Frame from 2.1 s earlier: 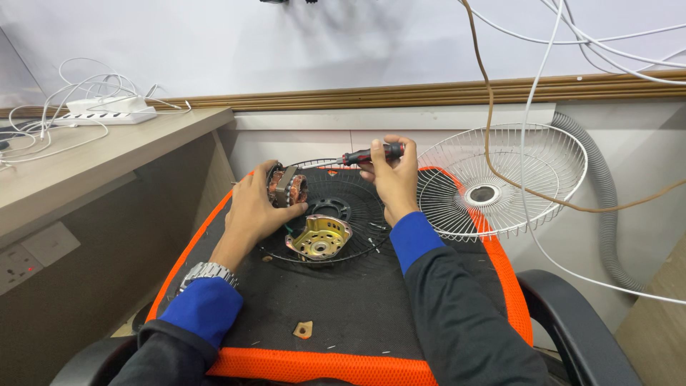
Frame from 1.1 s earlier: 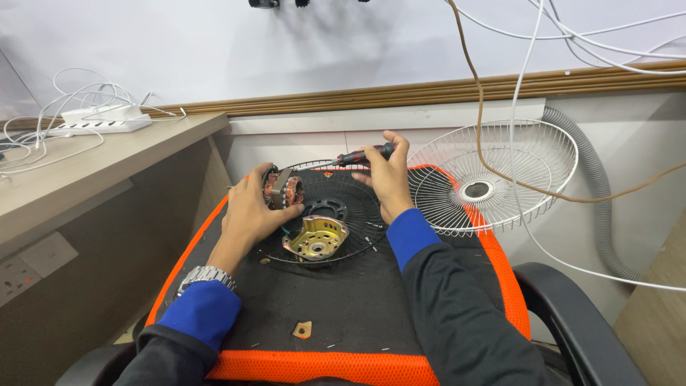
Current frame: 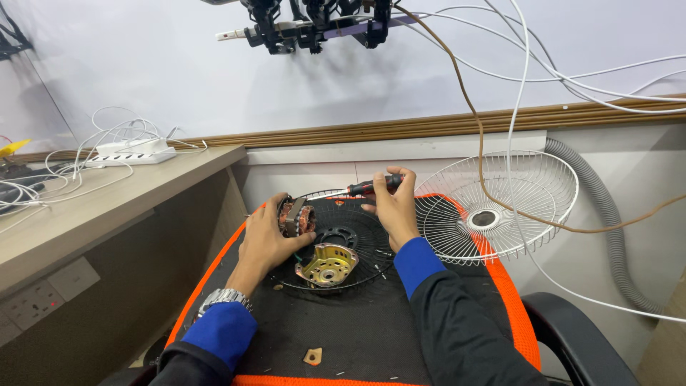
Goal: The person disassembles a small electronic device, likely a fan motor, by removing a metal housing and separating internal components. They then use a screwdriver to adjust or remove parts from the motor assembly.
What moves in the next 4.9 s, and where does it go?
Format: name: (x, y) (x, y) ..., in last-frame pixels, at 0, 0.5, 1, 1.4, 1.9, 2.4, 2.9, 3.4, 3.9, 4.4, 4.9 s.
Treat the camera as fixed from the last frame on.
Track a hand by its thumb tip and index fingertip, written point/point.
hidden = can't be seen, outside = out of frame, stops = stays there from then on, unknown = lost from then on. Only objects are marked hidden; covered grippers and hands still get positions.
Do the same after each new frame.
right hand: (380, 180)/(389, 171) (381, 179)/(392, 167) (379, 178)/(388, 166) (376, 179)/(388, 167) (381, 176)/(387, 173) (383, 179)/(391, 170) (383, 175)/(391, 163) (385, 172)/(383, 172) (380, 173)/(380, 170) (384, 173)/(378, 173) (376, 174)/(375, 182)

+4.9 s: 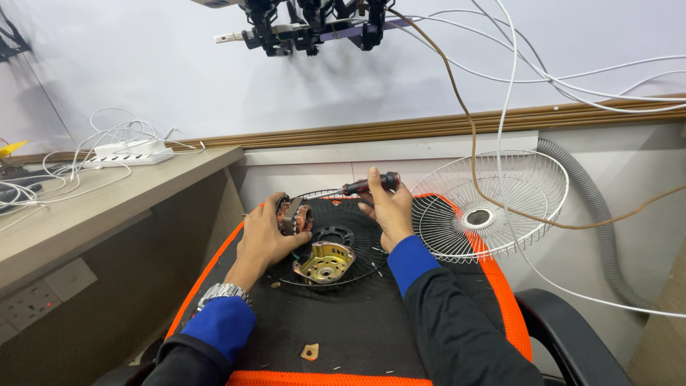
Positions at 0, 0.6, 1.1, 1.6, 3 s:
right hand: (372, 173)/(371, 180) (370, 172)/(371, 175) (372, 177)/(385, 170) (377, 173)/(380, 171) (370, 173)/(372, 174)

